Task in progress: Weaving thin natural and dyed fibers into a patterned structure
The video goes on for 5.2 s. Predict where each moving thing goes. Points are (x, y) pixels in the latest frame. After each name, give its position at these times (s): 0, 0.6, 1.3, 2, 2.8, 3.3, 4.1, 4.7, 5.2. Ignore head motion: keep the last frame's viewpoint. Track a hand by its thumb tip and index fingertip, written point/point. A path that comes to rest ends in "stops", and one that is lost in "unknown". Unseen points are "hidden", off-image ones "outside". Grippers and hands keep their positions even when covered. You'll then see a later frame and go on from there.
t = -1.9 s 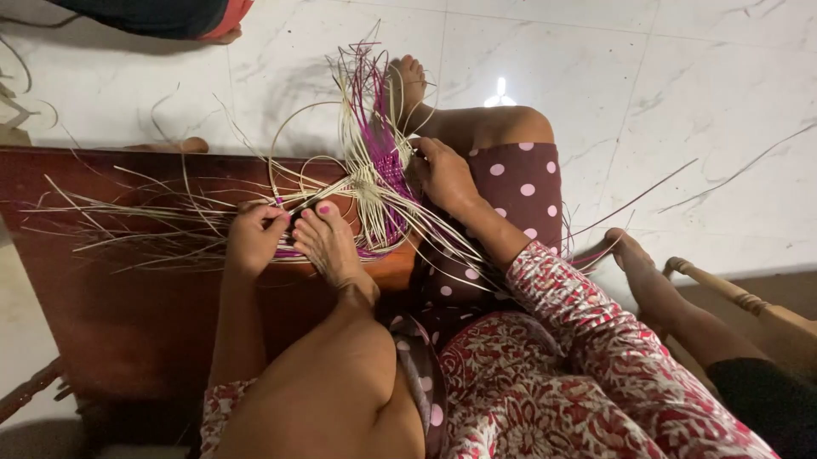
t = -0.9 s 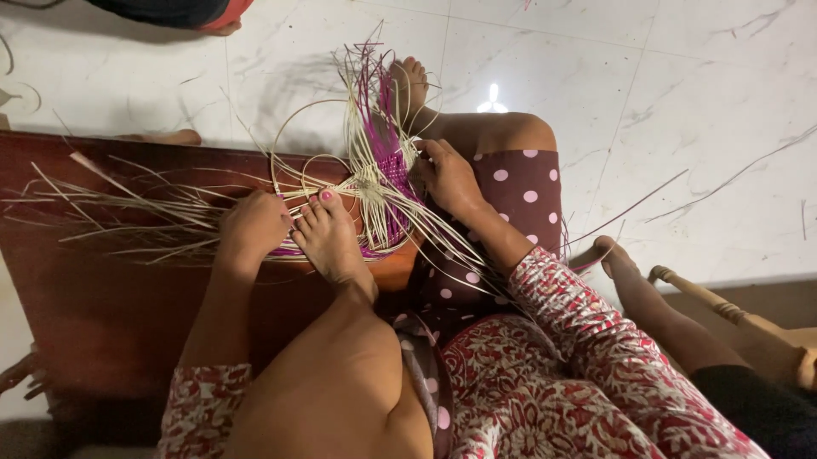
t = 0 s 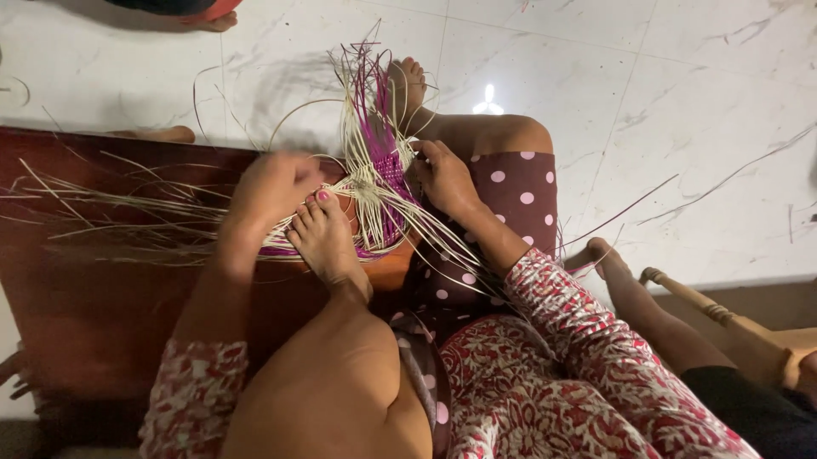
cream fiber strand: (260, 144) (310, 91) hidden hidden hidden hidden hidden hidden hidden
left hand: (317, 177)/(311, 187) (279, 29)/(275, 47) (369, 122)/(377, 122) (394, 154)/(380, 147) (382, 164)/(380, 160) (389, 156)/(389, 156) (391, 157)/(389, 162) (389, 132)/(393, 136) (332, 1)/(338, 11)
right hand: (415, 165)/(411, 148) (418, 161)/(412, 145) (416, 163)/(412, 146) (417, 163)/(413, 147) (380, 159)/(381, 157) (397, 163)/(407, 158) (388, 142)/(398, 136) (391, 174)/(398, 178) (553, 303)/(553, 317)

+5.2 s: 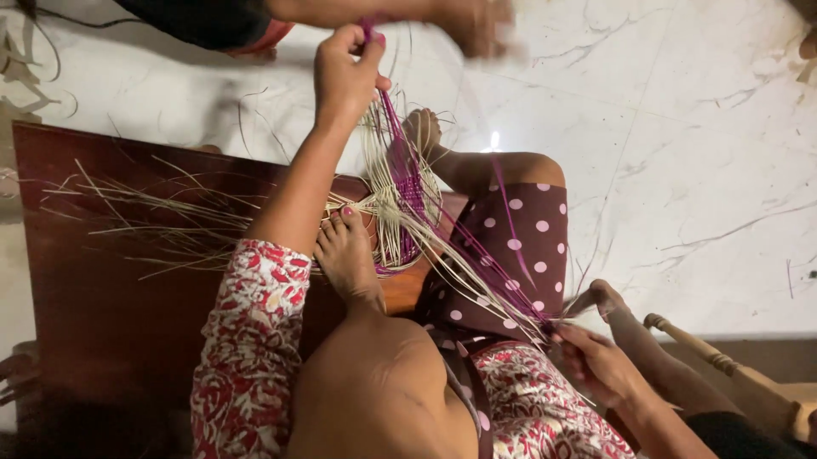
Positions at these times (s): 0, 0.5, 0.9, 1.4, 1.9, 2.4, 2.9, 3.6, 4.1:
left hand: (378, 40)/(381, 48) (385, 59)/(358, 28) (410, 113)/(403, 85) (438, 191)/(447, 168) (343, 218)/(339, 215) (344, 216)/(338, 214) (344, 220)/(337, 214) (345, 229)/(338, 213) (389, 159)/(399, 154)
right hand: (560, 329)/(560, 343) (611, 271)/(630, 311) (486, 183)/(480, 183) (453, 171)/(456, 169) stops

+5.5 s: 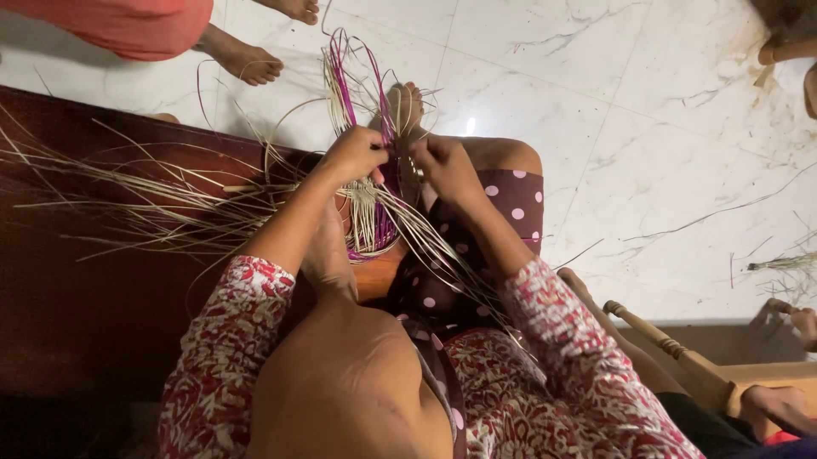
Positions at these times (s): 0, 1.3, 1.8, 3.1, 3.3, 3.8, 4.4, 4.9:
purple and cream woven fiber piece: (377, 186) (379, 185) (376, 183) (388, 168) (385, 172) (381, 165) (378, 153) (378, 152)
left hand: (391, 158)/(388, 156) (378, 99)/(384, 103) (378, 54)/outside (338, 201)/(294, 174) (383, 204)/(373, 177) (353, 154)/(355, 147) (328, 129)/(326, 117) (329, 136)/(333, 131)
right hand: (408, 155)/(406, 162) (469, 259)/(469, 264) (570, 329)/(587, 290) (407, 166)/(412, 157) (412, 159)/(413, 153) (410, 156)/(407, 145) (423, 145)/(418, 132) (421, 145)/(415, 131)

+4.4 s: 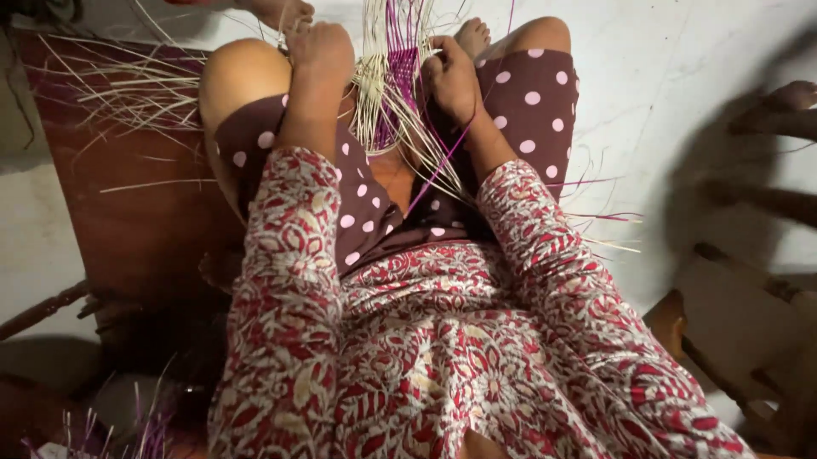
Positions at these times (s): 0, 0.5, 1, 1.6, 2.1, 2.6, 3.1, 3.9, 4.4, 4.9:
purple and cream woven fiber piece: (389, 80) (390, 80) (389, 79) (382, 83) (384, 80) (386, 91) (378, 90) (386, 97) stops
cream fiber strand: hidden hidden hidden (141, 199) (161, 203) (134, 167) hidden hidden hidden hidden
left hand: (334, 59)/(333, 49) (338, 69)/(342, 64) (217, 85)/(211, 90) (231, 166)/(230, 152) (236, 140)/(229, 145) (235, 142)/(240, 152) (388, 43)/(395, 53) (401, 65)/(392, 78) (410, 69)/(399, 86) (406, 69)/(397, 86)
right hand: (433, 60)/(426, 47) (431, 62)/(424, 47) (433, 59)/(426, 45) (422, 57)/(412, 44) (426, 56)/(417, 41) (426, 71)/(416, 65) (412, 73)/(401, 71) (392, 123)/(403, 133) (403, 86)/(406, 109) (406, 86)/(406, 98)

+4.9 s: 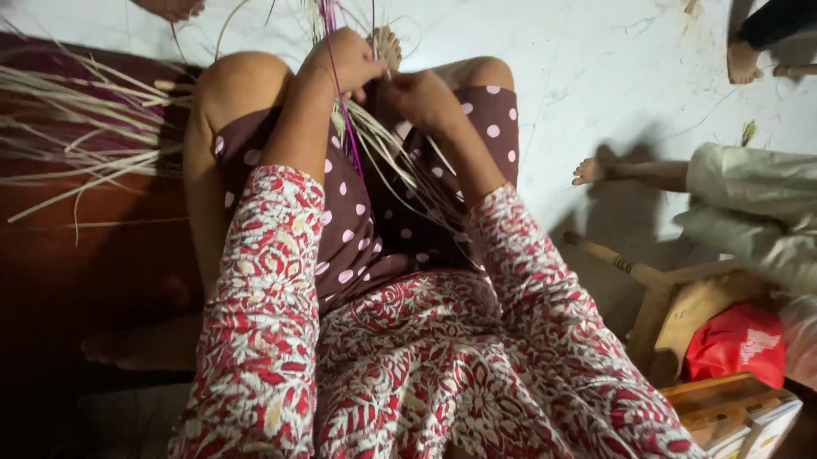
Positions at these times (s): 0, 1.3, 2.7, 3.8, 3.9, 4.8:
right hand: (386, 88)/(381, 100) (375, 83)/(375, 99) (389, 77)/(389, 92) (389, 91)/(386, 104) (405, 79)/(395, 85) (381, 63)/(379, 61)

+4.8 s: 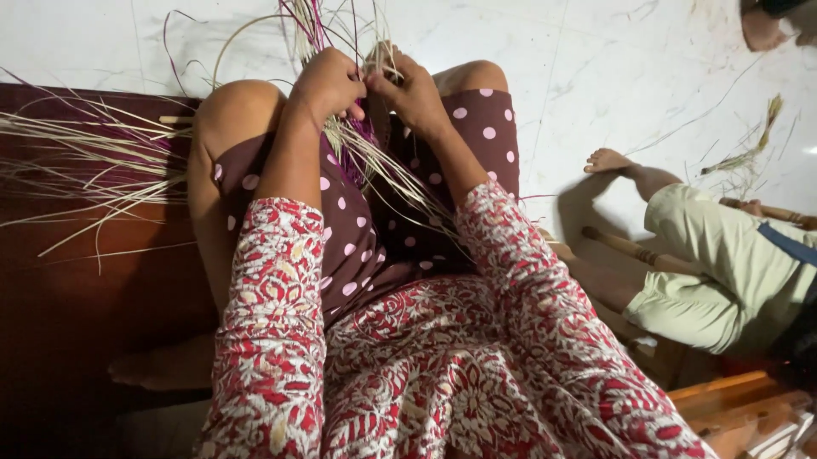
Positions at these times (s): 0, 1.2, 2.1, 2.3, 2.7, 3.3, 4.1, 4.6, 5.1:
purple and cream woven fiber piece: (352, 120) (353, 120) (351, 120) (353, 121) (353, 122) (353, 123) (367, 121) stops
right hand: (369, 79)/(369, 77) (373, 86)/(377, 82) (371, 84)/(370, 67) (379, 92)/(375, 83) (370, 69)/(371, 71) (373, 86)/(393, 45) (381, 83)/(390, 81) (380, 68)/(383, 66) (379, 73)/(381, 72)

